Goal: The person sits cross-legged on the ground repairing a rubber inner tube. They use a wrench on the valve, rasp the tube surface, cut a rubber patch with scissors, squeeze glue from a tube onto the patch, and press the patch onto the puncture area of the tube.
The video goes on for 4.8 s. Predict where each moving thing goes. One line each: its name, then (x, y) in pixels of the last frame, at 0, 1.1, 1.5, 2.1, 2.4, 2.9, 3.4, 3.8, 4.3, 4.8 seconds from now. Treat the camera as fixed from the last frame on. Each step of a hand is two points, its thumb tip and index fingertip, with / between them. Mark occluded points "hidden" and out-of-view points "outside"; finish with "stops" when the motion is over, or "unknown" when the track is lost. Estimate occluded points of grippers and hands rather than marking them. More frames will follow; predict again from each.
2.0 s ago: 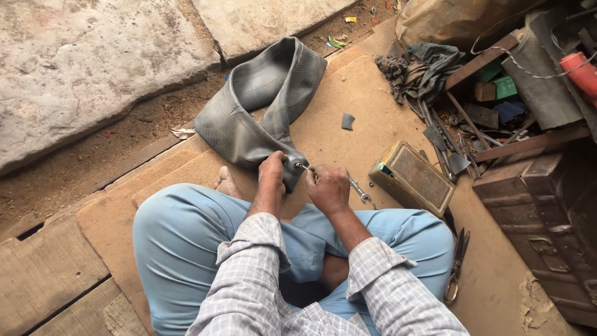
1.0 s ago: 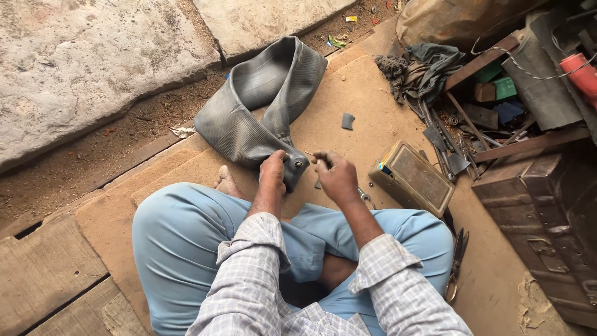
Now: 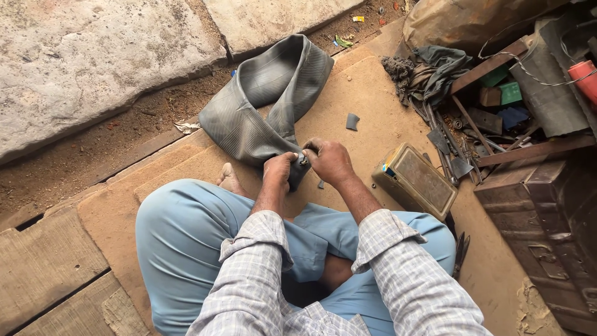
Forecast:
thin metal valve tool: (306, 156) (306, 157) (316, 160) (315, 170) (315, 170) (315, 169) (320, 163) (311, 157) stops
right hand: (304, 152)/(306, 150) (302, 155)/(304, 152) (310, 157)/(311, 155) (306, 169)/(306, 164) (307, 169)/(308, 165) (309, 169)/(309, 165) (315, 159)/(314, 157) (305, 155)/(306, 156) stops

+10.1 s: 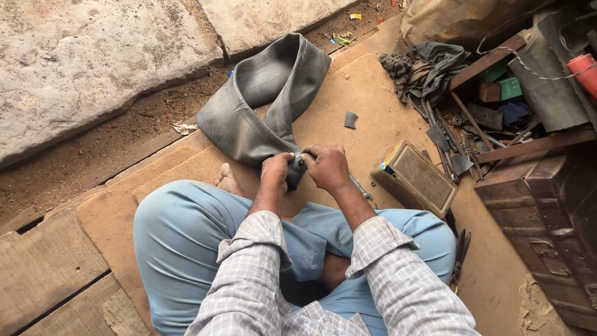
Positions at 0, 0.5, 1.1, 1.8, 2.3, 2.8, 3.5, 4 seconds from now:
thin metal valve tool: (306, 156) (303, 155) (309, 155) (353, 173) (327, 183) stops
left hand: (292, 153)/(293, 156) (292, 152)/(294, 156) (293, 152)/(293, 157) (292, 151)/(292, 154) (294, 150)/(294, 153) (292, 149)/(292, 155) (282, 153)/(261, 157) (314, 181)/(311, 181)
right hand: (303, 154)/(303, 153) (300, 156)/(301, 154) (305, 156)/(306, 155) (357, 165)/(358, 159) (354, 174)/(351, 171) (349, 176)/(346, 164) (346, 180)/(346, 177) (342, 174)/(343, 169)

